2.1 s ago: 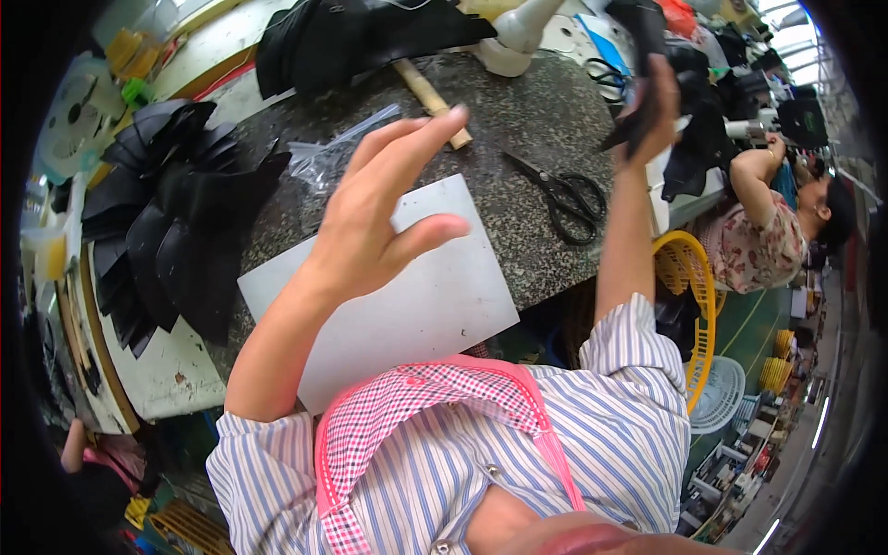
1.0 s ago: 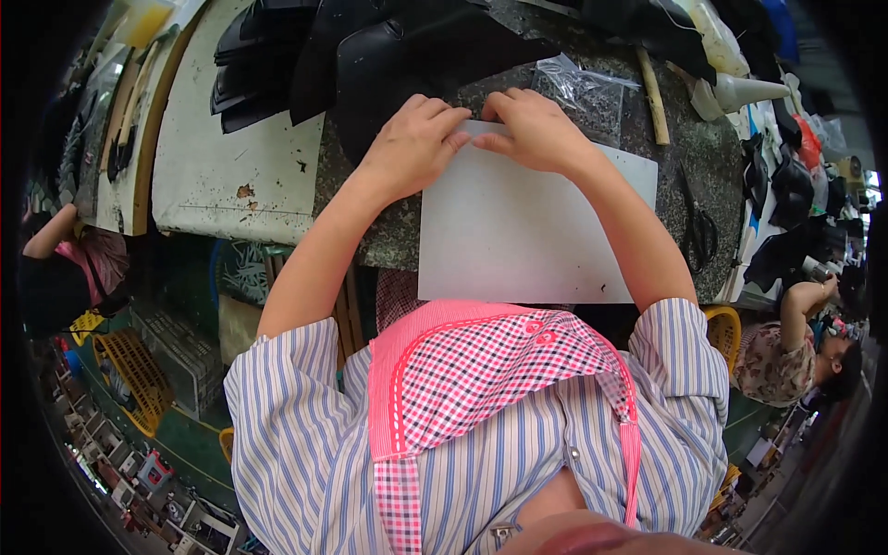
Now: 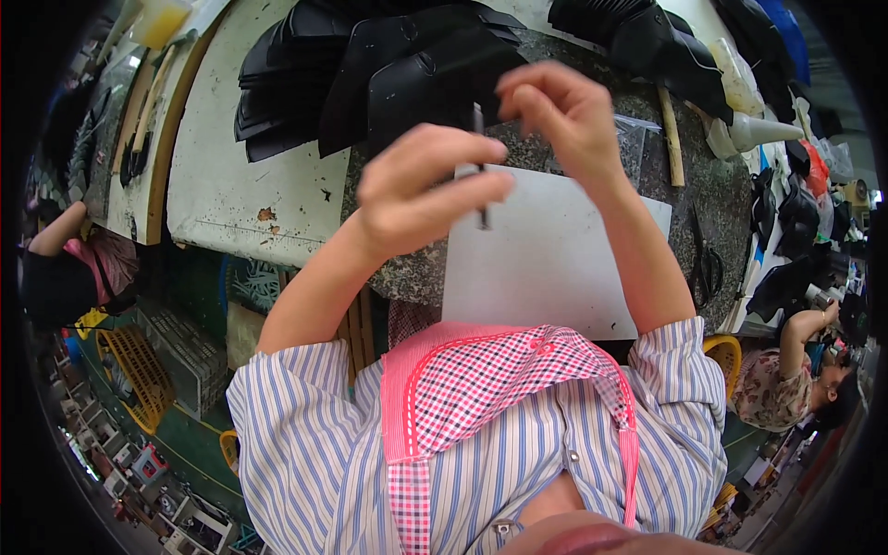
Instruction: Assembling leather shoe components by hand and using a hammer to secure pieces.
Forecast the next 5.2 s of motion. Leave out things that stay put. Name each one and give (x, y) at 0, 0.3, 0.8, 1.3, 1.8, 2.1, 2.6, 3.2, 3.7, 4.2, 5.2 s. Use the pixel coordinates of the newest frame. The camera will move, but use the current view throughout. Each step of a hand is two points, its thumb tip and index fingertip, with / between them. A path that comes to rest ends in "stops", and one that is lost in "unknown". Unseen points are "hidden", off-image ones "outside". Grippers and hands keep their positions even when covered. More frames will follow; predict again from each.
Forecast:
thin metal hole punch: (480, 166) (354, 126) (513, 198) (529, 146) (491, 181) (512, 152) (500, 160) (552, 184) (535, 172) (529, 158) (425, 34)
wooden-handled hammer: (670, 132) (670, 132) (670, 132) (686, 122) (742, 214) (716, 309) (606, 256) (705, 209) (689, 179) (746, 174) (778, 181)
black leather shoe upper: (437, 86) (512, 92) (605, 201) (597, 205) (582, 220) (582, 220) (582, 220) (582, 220) (582, 220) (582, 220) (708, 158)
black leather shoe upper: hidden hidden (415, 79) (415, 79) (415, 79) (415, 79) (415, 79) (415, 79) (415, 79) (415, 79) (502, 81)
left hand: (478, 182)/(496, 167) (346, 132)/(355, 97) (526, 197)/(518, 198) (542, 164)/(527, 157) (518, 202)/(504, 193) (523, 153)/(518, 144) (516, 172)/(509, 164) (544, 190)/(532, 182) (528, 174)/(526, 167) (534, 168)/(529, 162) (457, 49)/(453, 41)
right hand: (514, 93)/(513, 77) (606, 114)/(608, 86) (710, 222)/(731, 206) (676, 135)/(681, 133) (745, 266)/(742, 226) (677, 324)/(690, 284) (612, 293)/(609, 268) (655, 248)/(655, 226) (672, 213)/(674, 195) (719, 204)/(718, 190) (760, 191)/(772, 193)

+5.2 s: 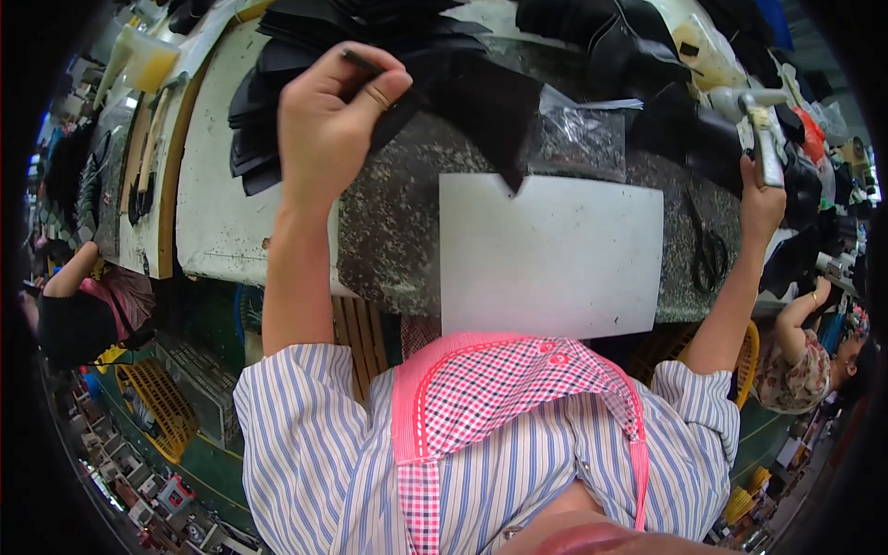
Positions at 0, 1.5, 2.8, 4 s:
thin metal hole punch: (369, 67) (465, 184) outside (505, 290)
wooden-handled hammer: (760, 139) (583, 174) (754, 120) (615, 179)
black leather shoe upper: (444, 97) (529, 235) (687, 130) (671, 144)
stack of black leather shoe uppers: hidden hidden (357, 7) (479, 140)
left hand: (401, 75)/(397, 67) (465, 195)/(473, 188) (429, 7)/(425, 3) (493, 275)/(489, 265)
right hand: (746, 154)/(759, 154) (595, 221)/(609, 208) (733, 142)/(740, 153) (603, 202)/(615, 187)

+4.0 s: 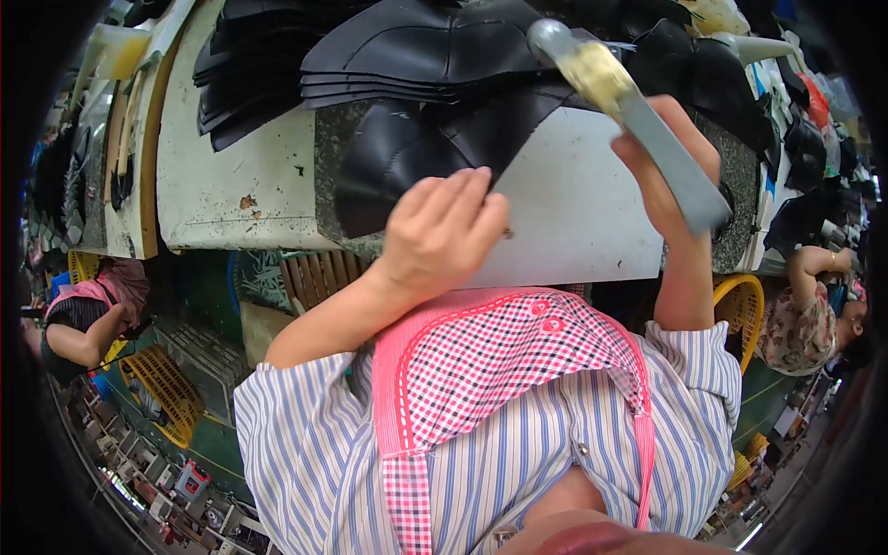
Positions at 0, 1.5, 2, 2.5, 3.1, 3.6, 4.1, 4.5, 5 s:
thin metal hole punch: (502, 230) (454, 147) (452, 149) (497, 52) (416, 54) (425, 53) (479, 153) (470, 149) (469, 142)
wooden-handled hammer: (622, 111) (562, 134) (588, 133) (777, 89) (595, 31) (731, 115) (699, 148) (656, 157) (627, 171)
stack of black leather shoe uppers: (423, 53) (423, 53) (423, 53) (472, 52) (453, 86) stops
black leather shoe upper: (437, 146) (516, 207) (516, 207) (685, 80) (714, 85) hidden hidden hidden hidden
black leather shoe upper: hidden hidden hidden (478, 50) (503, 53) (547, 152) (553, 200) (549, 202) (541, 207)
left hand: (488, 213)/(483, 202) (457, 157)/(455, 150) (442, 157)/(454, 143) (478, 57)/(469, 47) (434, 57)/(429, 49) (478, 68)/(469, 46) (490, 165)/(489, 158) (476, 155)/(479, 154) (476, 147)/(477, 150)
right hand: (610, 136)/(623, 120) (570, 180)/(586, 160) (585, 175)/(588, 140) (742, 102)/(760, 114) (578, 61)/(594, 49) (661, 148)/(687, 161) (671, 181)/(675, 170) (659, 192)/(670, 170) (624, 222)/(621, 196)

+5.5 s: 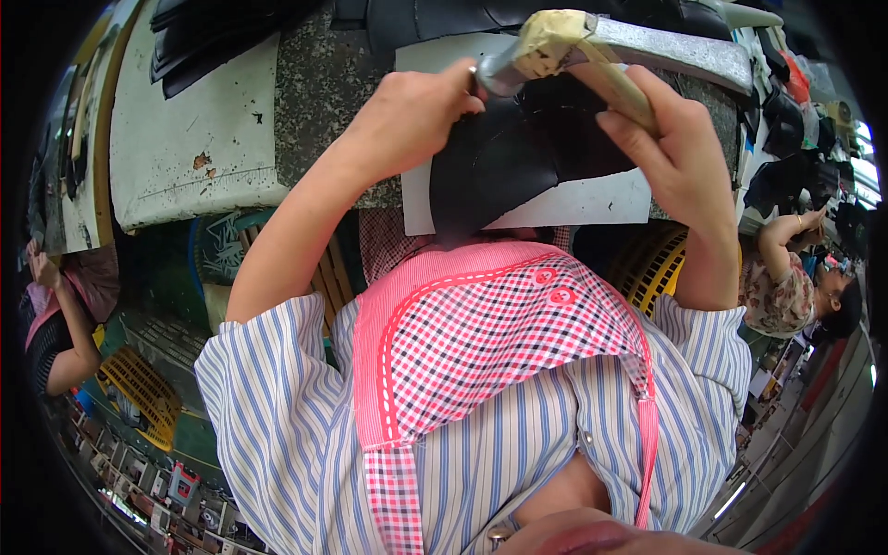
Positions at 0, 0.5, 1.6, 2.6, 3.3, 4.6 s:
thin metal hole punch: (472, 80) (462, 87) (446, 62) (471, 78) outside (476, 59)
wooden-handled hammer: (599, 69) (619, 70) (555, 148) (635, 50) (770, 58) (795, 98)
black leather shoe upper: hidden hidden (534, 121) (534, 121) (681, 54) (688, 34)
left hand: (468, 105)/(473, 103) (462, 100)/(470, 89) (469, 76)/(462, 71) (456, 88)/(460, 86) outside (485, 73)/(481, 69)
right hand: (606, 129)/(617, 105) (608, 111)/(625, 91) (574, 171)/(588, 159) (609, 104)/(609, 59) (735, 62)/(750, 73) (730, 113)/(731, 105)

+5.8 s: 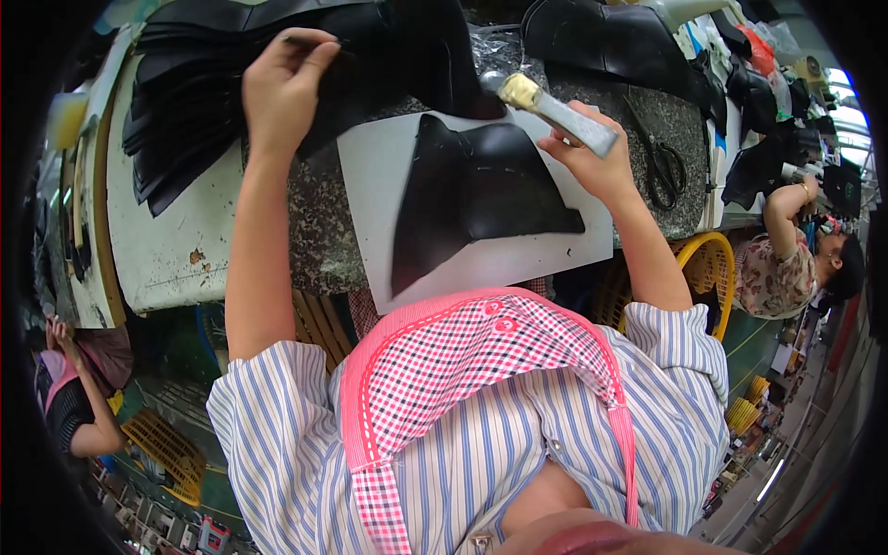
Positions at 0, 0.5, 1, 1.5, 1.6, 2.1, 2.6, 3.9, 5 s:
thin metal hole punch: (314, 44) (167, 96) (366, 166) (371, 129) (376, 129) (381, 125) (340, 37) (279, 80) (348, 148)
wooden-handled hammer: (548, 111) (666, 52) (507, 162) (501, 169) (531, 131) (607, 34) (549, 98) (576, 82) (493, 182)
black leather shoe upper: (472, 187) (544, 86) (602, 40) (602, 40) (602, 40) (602, 40) (602, 40) hidden hidden
black leather shoe upper: (395, 55) (287, 72) (455, 185) (457, 179) (462, 177) (462, 177) (475, 175) (590, 36) (590, 36)
stack of black leather shoe uppers: hidden hidden hidden hidden hidden hidden (225, 64) (337, 89) (329, 91)
black leather shoe upper: hidden hidden hidden hidden hidden hidden hidden (339, 76) (450, 167)
left hand: (333, 45)/(332, 41) (152, 105)/(162, 84) (388, 166)/(385, 163) (384, 132)/(382, 128) (384, 133)/(383, 129) (388, 127)/(388, 123) (353, 40)/(351, 43) (296, 88)/(282, 85) (360, 148)/(359, 148)
right hand: (537, 144)/(561, 128) (614, 76)/(635, 75) (536, 192)/(552, 177) (529, 190)/(536, 171) (547, 169)/(556, 156) (574, 88)/(579, 77) (542, 144)/(557, 130) (557, 114)/(551, 99) (505, 210)/(518, 198)

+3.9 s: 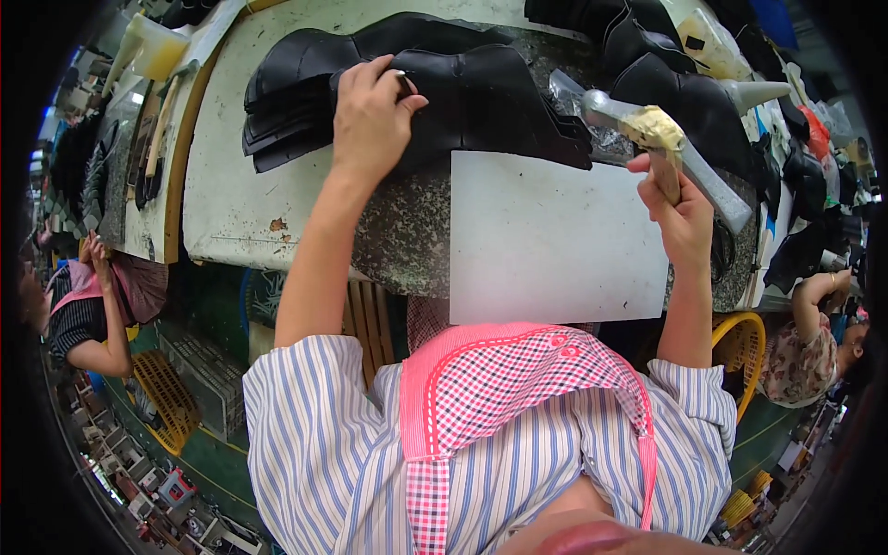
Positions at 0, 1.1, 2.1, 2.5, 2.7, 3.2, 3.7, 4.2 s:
thin metal hole punch: (405, 86) (457, 167) (454, 142) (390, 97) (425, 101) (469, 176) (479, 169) (491, 165)
wooden-handled hammer: (662, 155) (575, 229) (603, 136) (756, 83) (792, 133) (580, 223) (719, 171) (708, 126)
black leather shoe upper: (461, 100) (541, 208) (543, 197) (685, 95) (702, 105) (702, 105) hidden hidden
black leather shoe upper: hidden (433, 117) (433, 117) (464, 98) (519, 117) (560, 205) (550, 205) (550, 205)
left hand: (420, 99)/(408, 92) (469, 170)/(467, 170) (476, 161)/(471, 158) (401, 101)/(392, 96) (455, 109)/(451, 95) (493, 178)/(487, 174) stops
right hand: (643, 180)/(638, 166) (581, 256)/(593, 248) (605, 162)/(618, 138) (741, 101)/(758, 114) (765, 143)/(758, 136) (594, 246)/(601, 238) (664, 224)/(656, 213) (630, 189)/(640, 162)

